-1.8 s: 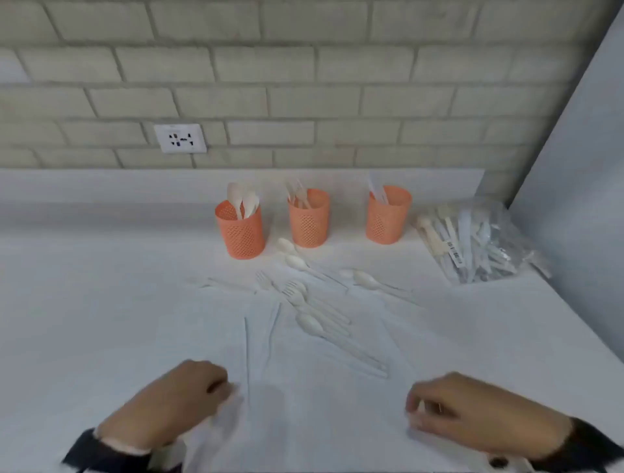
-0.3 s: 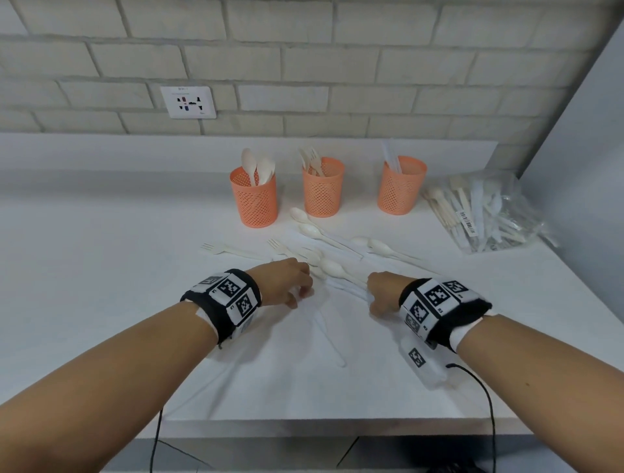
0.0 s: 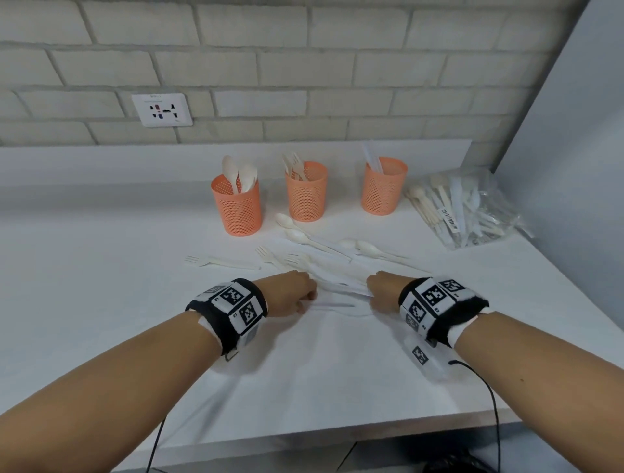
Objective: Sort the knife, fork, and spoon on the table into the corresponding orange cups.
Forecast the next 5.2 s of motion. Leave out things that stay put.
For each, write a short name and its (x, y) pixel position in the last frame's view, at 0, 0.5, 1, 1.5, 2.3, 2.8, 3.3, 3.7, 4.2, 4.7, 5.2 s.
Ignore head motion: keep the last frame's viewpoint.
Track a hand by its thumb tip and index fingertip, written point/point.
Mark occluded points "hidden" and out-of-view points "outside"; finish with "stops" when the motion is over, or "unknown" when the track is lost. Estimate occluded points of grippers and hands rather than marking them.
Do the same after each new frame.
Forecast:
bunch of white plastic knives and spoons: (336, 288) (337, 271) (305, 214) (303, 219) (304, 225) (329, 211) (310, 193) (308, 193) (310, 198) (325, 194) (334, 196)
white plastic knives: hidden hidden hidden hidden hidden hidden hidden (389, 173) (348, 180) (358, 145) (372, 136)
left hand: (306, 303)/(311, 297) (313, 281)/(306, 287) (326, 203)/(335, 216) (306, 203)/(310, 210) (310, 202)/(315, 217) (350, 195)/(346, 204) (327, 176)/(321, 175) (319, 184)/(317, 183) (321, 190)/(326, 191) (346, 201)/(344, 194) (353, 190)/(357, 187)
right hand: (376, 298)/(376, 298) (371, 236)/(373, 240) (317, 248)/(311, 231) (390, 277)/(383, 242) (381, 264)/(376, 257) (351, 219)/(344, 217) (347, 240)/(342, 241) (381, 169)/(379, 172) (356, 191)/(353, 184) (340, 171)/(337, 170) (359, 145)/(354, 158)

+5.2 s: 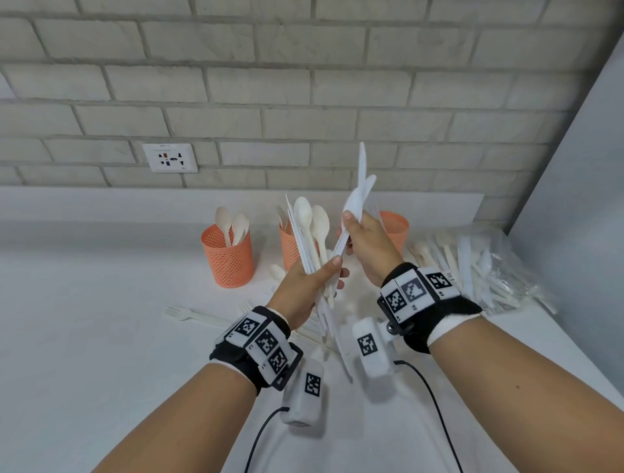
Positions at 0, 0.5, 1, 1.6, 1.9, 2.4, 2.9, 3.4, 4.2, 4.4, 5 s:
bunch of white plastic knives and spoons: (316, 263) (311, 260) (312, 254) (307, 240) (308, 239) (311, 241) (314, 247) (319, 248) (316, 241) (313, 242) (324, 246)
white plastic knives: (356, 205) (405, 171) (385, 203) (374, 212) (374, 212) (374, 212) hidden hidden hidden hidden hidden
pair of white plastic knives: hidden hidden hidden hidden (305, 232) (321, 232) (382, 169) (391, 167) (374, 210) (374, 210) hidden
white plastic knife: hidden hidden hidden hidden hidden hidden hidden hidden (318, 246) (320, 248) (326, 189)
left hand: (338, 256)/(342, 254) (332, 248)/(331, 247) (332, 241)/(330, 242) (323, 228)/(323, 227) (311, 214)/(321, 230) (318, 214)/(322, 224) (321, 233)/(318, 220) (332, 234)/(337, 232) (322, 219)/(332, 222) (317, 210)/(325, 220) (340, 243)/(340, 244)
right hand: (346, 209)/(339, 224) (398, 170)/(391, 173) (382, 199)/(382, 195) (310, 262)/(311, 231) (324, 243)/(314, 225) (344, 239)/(331, 246) (386, 172)/(380, 168) (382, 188)/(384, 177) (324, 268)/(322, 248) (327, 261)/(312, 245) (312, 204)/(318, 202)

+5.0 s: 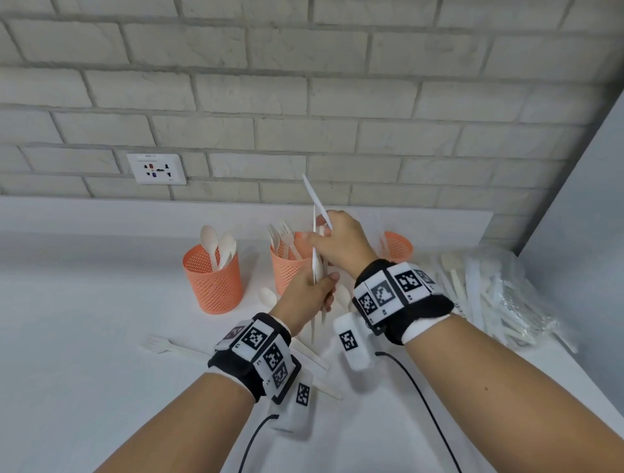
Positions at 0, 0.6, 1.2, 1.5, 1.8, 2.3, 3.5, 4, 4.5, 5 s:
bunch of white plastic knives and spoons: (318, 273) (311, 273) (284, 245) (262, 232) (241, 211) (212, 252) hidden hidden hidden hidden
white plastic knife: (321, 210) (412, 184) (373, 236) (373, 236) (373, 236) (373, 236) hidden hidden hidden hidden
bunch of white plastic forks and spoons: hidden hidden hidden (273, 364) (273, 364) (273, 364) (275, 341) (243, 323) (236, 324) (225, 306)
left hand: (336, 271)/(336, 273) (323, 267)/(329, 270) (290, 236)/(300, 232) (248, 250)/(246, 230) (235, 276)/(186, 236) (209, 286)/(178, 245) (241, 366)/(234, 356) (242, 348)/(241, 337) (261, 322)/(246, 343) (235, 292)/(246, 299)
right hand: (304, 227)/(312, 224) (410, 174)/(398, 175) (285, 261)/(277, 233) (251, 255)/(250, 239) (223, 221)/(220, 216) (247, 250)/(244, 240) (300, 378)/(300, 374) (310, 383)/(307, 366) (283, 344)/(282, 344) (225, 347)/(222, 323)

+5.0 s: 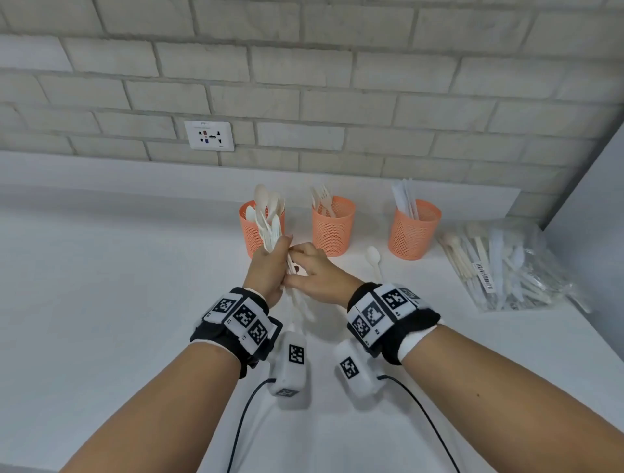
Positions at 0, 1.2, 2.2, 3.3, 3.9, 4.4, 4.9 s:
bunch of white plastic forks and spoons: (278, 249) (262, 245) (317, 235) (337, 238) (335, 224) (339, 223) (334, 216)
white plastic knife: hidden hidden hidden (456, 156) (409, 191) stops
bunch of white plastic forks: hidden hidden hidden hidden hidden (351, 219) (359, 210)
left hand: (290, 234)/(297, 242) (274, 232)/(275, 241) (335, 232)/(336, 234) (352, 240)/(352, 242) (352, 221)/(352, 221) (357, 235)/(355, 207) (358, 231)/(355, 216)
right hand: (283, 276)/(278, 260) (315, 280)/(322, 282) (342, 236)/(345, 231) (471, 144)/(460, 151) (360, 198)/(365, 203) (358, 195)/(348, 207) (347, 206)/(342, 204)

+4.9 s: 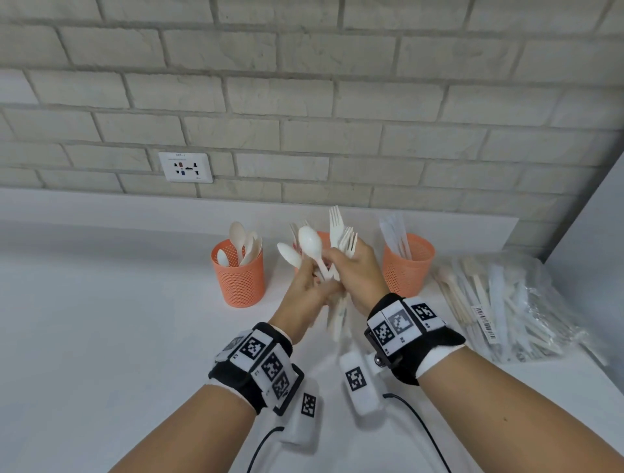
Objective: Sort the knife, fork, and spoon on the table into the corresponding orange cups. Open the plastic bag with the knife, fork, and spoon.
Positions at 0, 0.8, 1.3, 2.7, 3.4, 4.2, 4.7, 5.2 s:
clear plastic bag of cutlery: (509, 308) (509, 308) (509, 308) (509, 308) (509, 308) (484, 300) (486, 342) (390, 316)
bunch of white plastic forks and spoons: (314, 261) (276, 258) (268, 240) (239, 232) (244, 246) stops
bunch of white plastic forks: (341, 254) (344, 191) (314, 239) stops
left hand: (340, 280)/(336, 261) (290, 258)/(261, 219) (283, 249)/(279, 230) (256, 264)/(215, 230) (252, 253)/(207, 219) (493, 358)/(493, 359) (486, 263)/(441, 254) (383, 252)/(379, 244)
right hand: (327, 251)/(322, 249) (328, 179)/(340, 177) (280, 192)/(295, 181) (225, 220)/(233, 209) (261, 221)/(263, 227) (534, 332)/(540, 344) (599, 363)/(619, 357) (452, 296)/(477, 308)

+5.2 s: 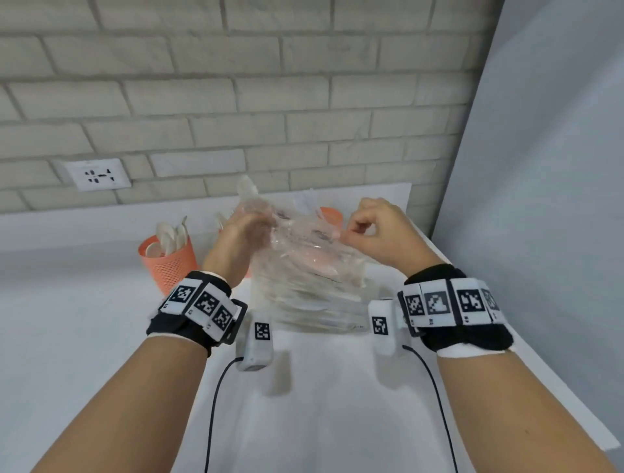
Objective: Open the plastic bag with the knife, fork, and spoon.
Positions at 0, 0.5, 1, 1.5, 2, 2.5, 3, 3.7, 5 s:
clear plastic bag of cutlery: (307, 273) (268, 272) (254, 284) (278, 289) (284, 330) (248, 343) (258, 326) (261, 322) (268, 313)
left hand: (276, 214)/(277, 209) (212, 191)/(207, 194) (197, 197)/(190, 198) (167, 208)/(169, 207) (221, 220)/(221, 226) (206, 208)/(211, 215) (216, 276)/(210, 283) (200, 298)/(208, 297) (217, 308)/(239, 312)
right hand: (332, 238)/(350, 243) (244, 188)/(235, 185) (206, 183)/(216, 189) (361, 221)/(361, 228) (282, 270)/(278, 278) (208, 312)/(230, 329) (271, 299)/(266, 259) (290, 299)/(276, 288) (306, 285)/(305, 277)

